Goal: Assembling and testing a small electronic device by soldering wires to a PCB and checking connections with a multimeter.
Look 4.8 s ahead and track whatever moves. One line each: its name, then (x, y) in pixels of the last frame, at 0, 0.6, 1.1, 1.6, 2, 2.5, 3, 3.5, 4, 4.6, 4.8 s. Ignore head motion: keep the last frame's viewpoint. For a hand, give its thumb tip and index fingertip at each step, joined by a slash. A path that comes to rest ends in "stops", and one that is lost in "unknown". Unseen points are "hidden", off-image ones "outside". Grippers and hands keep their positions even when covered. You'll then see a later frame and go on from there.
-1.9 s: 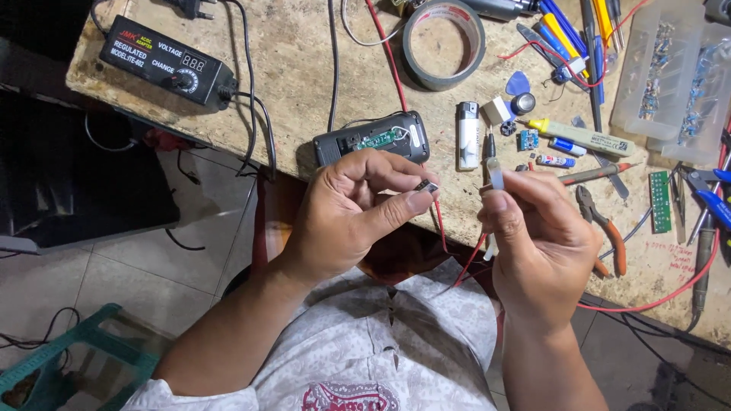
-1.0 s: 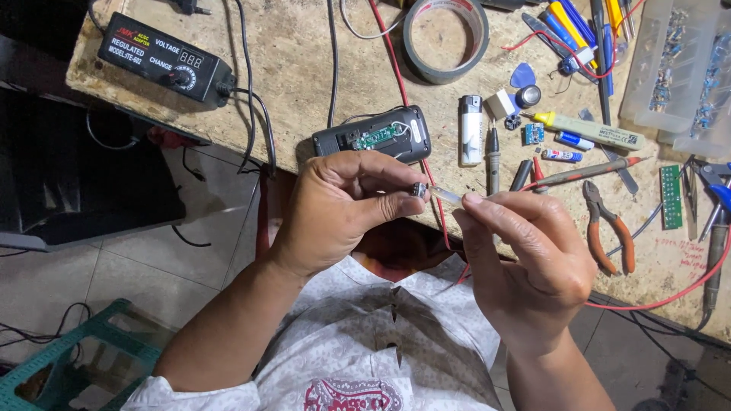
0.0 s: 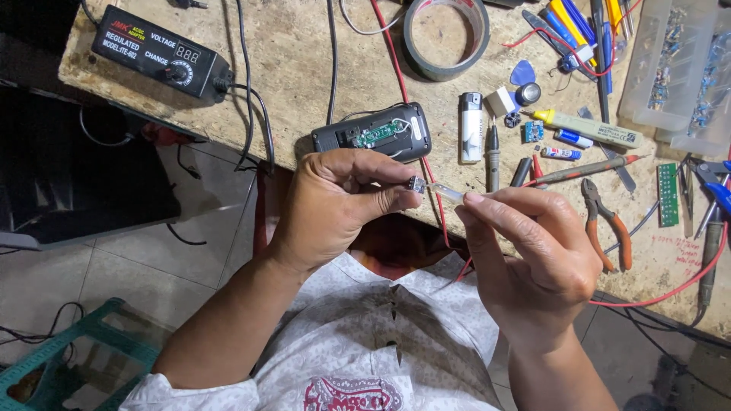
small metal connector: (416, 184) (394, 180) (388, 174) (289, 120) (45, 54) (220, 81) (307, 124) (402, 171) (410, 190) (418, 146) (413, 144)
translucent hot glue stick: (451, 194) (397, 183) (453, 180) (412, 22) outside outside hidden hidden hidden hidden hidden
left hand: (417, 203)/(409, 176) (397, 196)/(388, 171) (390, 192)/(380, 169) (298, 129)/(276, 116) (59, 66)/(14, 49) (212, 97)/(210, 78) (362, 159)/(345, 135) (391, 183)/(381, 166) (402, 198)/(397, 187) (390, 143)/(379, 114) (395, 155)/(377, 104)
right hand: (467, 203)/(477, 203) (436, 195)/(436, 191) (476, 209)/(482, 182) (437, 58)/(445, 35) outside (161, 25)/(175, 26) (384, 168)/(378, 172) (418, 178)/(401, 173) (424, 200)/(421, 206) (418, 153)/(426, 151) (414, 154)/(422, 151)

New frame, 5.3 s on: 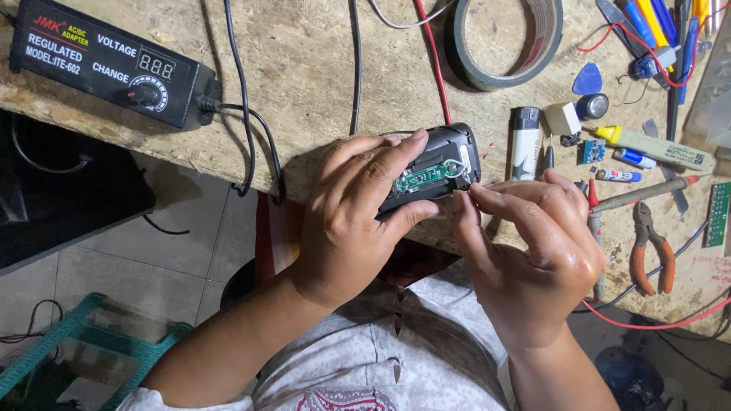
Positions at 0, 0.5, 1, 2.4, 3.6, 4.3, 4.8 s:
left hand: (441, 202)/(420, 139) (436, 199)/(423, 143) (440, 203)/(419, 146) (442, 205)/(426, 157) (446, 204)/(419, 146) (428, 211)/(419, 141) (440, 209)/(410, 142)
right hand: (460, 189)/(474, 198) (458, 184)/(468, 197) (466, 187)/(477, 187) (478, 201)/(482, 176) (497, 215)/(509, 197) (454, 197)/(447, 195) (665, 245)/(665, 240)

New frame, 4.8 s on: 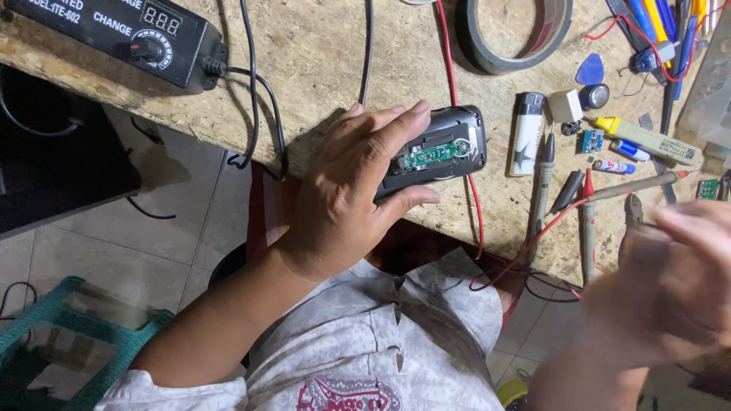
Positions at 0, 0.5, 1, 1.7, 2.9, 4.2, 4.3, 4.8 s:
left hand: (442, 189)/(420, 113) (434, 181)/(422, 117) (453, 180)/(446, 124) (449, 179)/(454, 123) (450, 186)/(439, 142) (426, 183)/(451, 132) (426, 183)/(453, 132) (444, 179)/(457, 132)
right hand: (661, 226)/(660, 223) (447, 181)/(453, 182) outside/(718, 304) (463, 185)/(470, 164) (447, 173)/(457, 164) (451, 175)/(445, 173) (442, 181)/(439, 176) (442, 204)/(444, 188)

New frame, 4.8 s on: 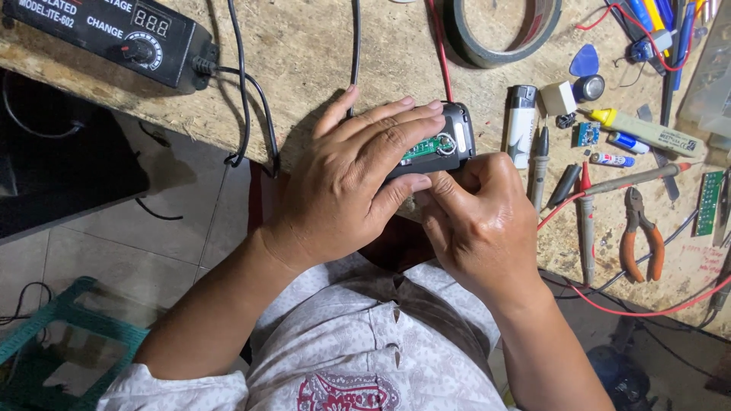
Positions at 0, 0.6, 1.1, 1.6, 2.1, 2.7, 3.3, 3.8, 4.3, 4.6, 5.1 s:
black multimeter with green circuit board on its stand: (416, 144) (415, 150) (414, 149) (415, 146) (429, 177) (472, 219) (467, 273) (482, 276) (468, 260) (462, 235) (470, 231)
left hand: (432, 173)/(443, 125) (434, 179)/(444, 127) (437, 176)/(433, 112) (419, 202)/(411, 101) (444, 228)/(382, 56) (460, 274)/(399, 118) (450, 307)/(433, 109) (463, 329)/(455, 129) (453, 308)/(462, 128) (439, 305)/(466, 85) (445, 268)/(488, 98)
right hand: (434, 198)/(436, 183) (478, 171)/(475, 160) (458, 175)/(465, 149) (464, 183)/(503, 122) (471, 211)/(499, 153) (482, 285)/(508, 221) (584, 280)/(644, 268) (578, 288)/(603, 295) (545, 295)/(558, 302) (518, 305)/(552, 303) (510, 297)/(530, 303)

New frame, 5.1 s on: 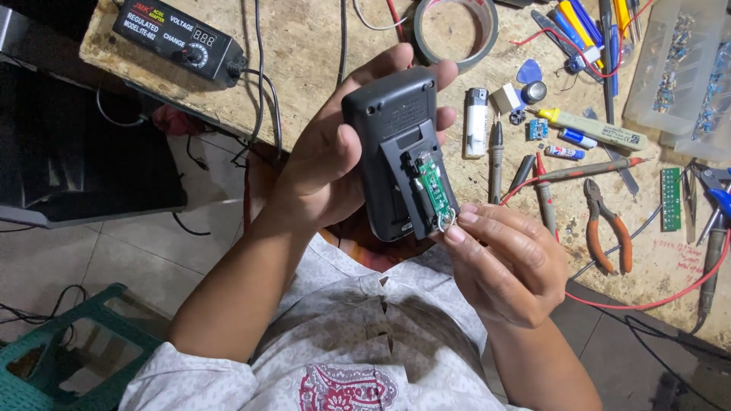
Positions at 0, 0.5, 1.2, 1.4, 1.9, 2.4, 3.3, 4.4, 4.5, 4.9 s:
black multimeter with green circuit board on its stand: (396, 155) (404, 144) (385, 133) (388, 136) (393, 139) (406, 169) (391, 165) (387, 226) stops
left hand: (350, 140)/(406, 62) (356, 104)/(413, 39) (352, 148)/(365, 32) (358, 145)/(367, 38) (355, 121)/(381, 42) (417, 171)/(400, 71) (402, 225)/(374, 61) (429, 269)/(390, 187) (428, 272)/(393, 189) (432, 265)/(389, 187)
right hand: (445, 231)/(456, 229) (436, 225)/(455, 223) (411, 215)/(442, 194) (420, 213)/(446, 196) (422, 217)/(451, 202) (465, 206)/(479, 204) (480, 222)/(475, 208) (468, 231)/(470, 219) (473, 235)/(476, 223) (467, 232)/(486, 212)

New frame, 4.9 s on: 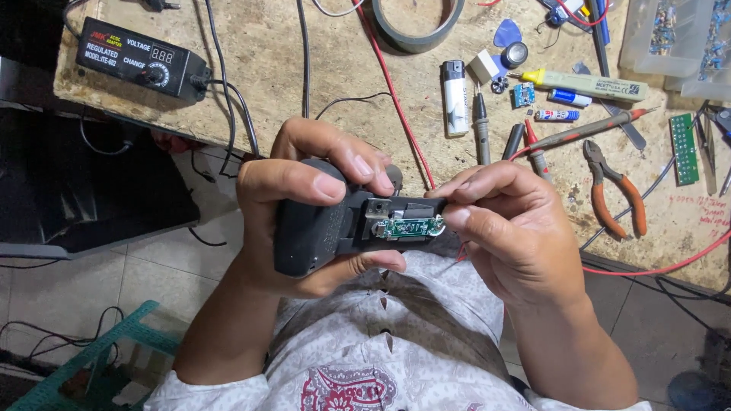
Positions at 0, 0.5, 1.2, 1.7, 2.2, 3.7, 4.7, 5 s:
black multimeter with green circuit board on its stand: (354, 226) (364, 205) (355, 212) (358, 206) (362, 210) (373, 198) (367, 204) (367, 200)
left hand: (396, 266)/(325, 195) (406, 252)/(311, 169) (399, 254)/(318, 173) (396, 249)/(315, 165) (401, 254)/(321, 166) (383, 217)/(327, 119) (384, 218)/(330, 130) (385, 209)/(336, 118)
right hand: (450, 220)/(467, 196) (477, 211)/(478, 179) (452, 217)/(456, 184) (453, 217)/(448, 202) (460, 218)/(451, 204) (459, 217)/(470, 201) (470, 206)/(469, 205) (469, 214)/(466, 202)

